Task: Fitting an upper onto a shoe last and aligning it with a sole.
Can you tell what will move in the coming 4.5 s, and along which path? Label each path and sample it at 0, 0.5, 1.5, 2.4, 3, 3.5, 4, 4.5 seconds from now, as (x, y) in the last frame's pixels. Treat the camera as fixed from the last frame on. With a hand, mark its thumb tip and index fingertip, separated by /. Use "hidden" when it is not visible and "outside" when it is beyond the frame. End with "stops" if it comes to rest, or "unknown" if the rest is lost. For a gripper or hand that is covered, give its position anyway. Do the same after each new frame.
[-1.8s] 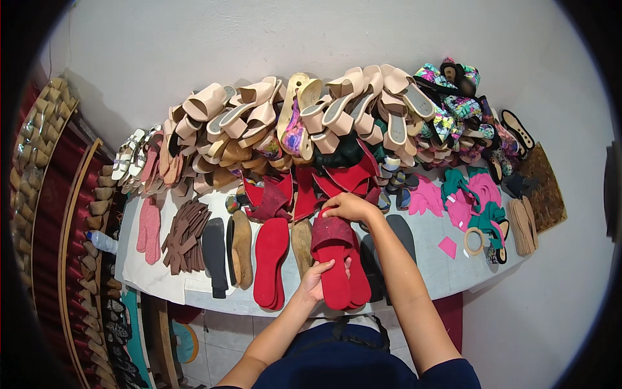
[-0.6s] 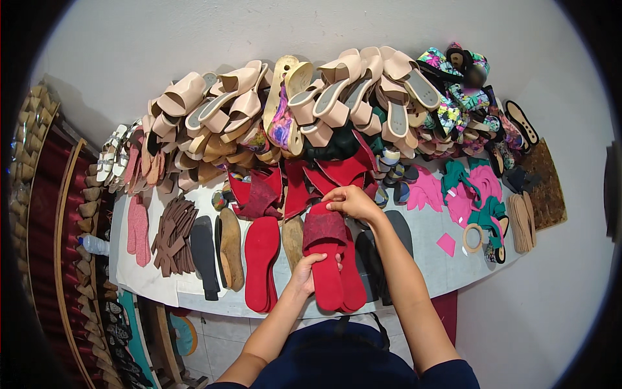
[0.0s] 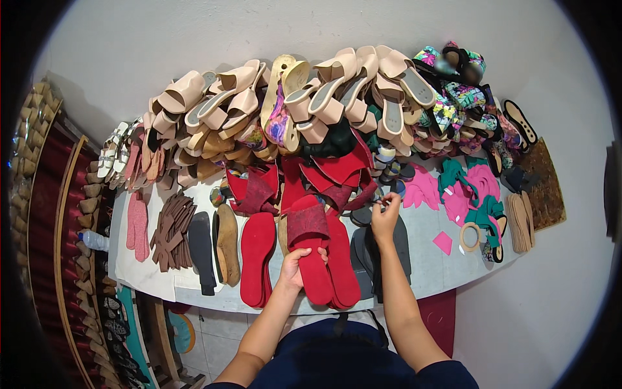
red slide sandal upper with insole: (311, 248) (312, 258) (361, 308) (425, 272) (436, 236) (430, 237) (426, 241) (422, 241)
multicolored block heel: (381, 203) (364, 211) (419, 276) hidden hidden hidden hidden hidden
left hand: (307, 250)/(318, 249) (307, 260)/(318, 258) (357, 308)/(366, 306) (426, 275)/(433, 271) (432, 262)/(431, 260) (428, 265)/(424, 265) (425, 269)/(419, 266) (422, 269)/(416, 264)
right hand: (375, 205)/(381, 196) (360, 222)/(371, 202) (408, 282)/(427, 273) (441, 233)/(431, 236) (442, 201)/(437, 199) (437, 203)/(432, 202) (432, 208)/(427, 206) (428, 209)/(424, 206)

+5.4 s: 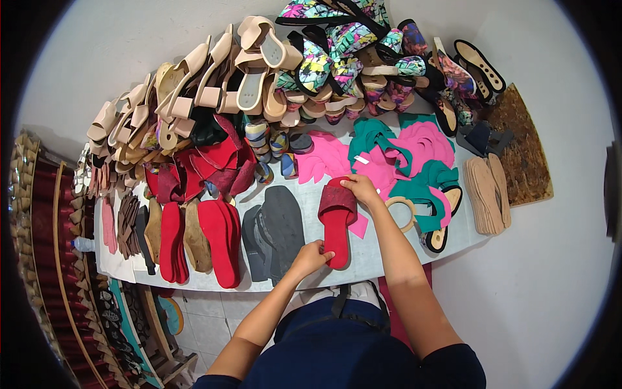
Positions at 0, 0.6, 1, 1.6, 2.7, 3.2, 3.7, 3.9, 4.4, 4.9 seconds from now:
right hand: (342, 182)/(341, 179) (342, 183)/(348, 177) (355, 203)/(358, 195) (344, 257)/(348, 247) (341, 258)/(348, 247) (343, 260)/(347, 252) (343, 258)/(346, 250) (342, 259)/(344, 251) (343, 256)/(342, 249) (345, 253)/(343, 247)

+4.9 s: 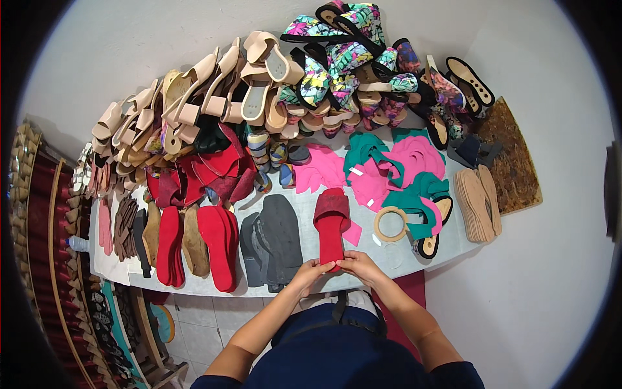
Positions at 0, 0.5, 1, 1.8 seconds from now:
red slide sandal upper with insole: (330, 228) (329, 227) (329, 229) (299, 220)
left hand: (333, 262)/(330, 263) (331, 261)/(328, 260) (328, 266)/(324, 260) (308, 267)/(307, 255)
right hand: (338, 261)/(337, 255) (348, 217)/(344, 219) (354, 200)/(342, 202) (301, 169)/(298, 168)

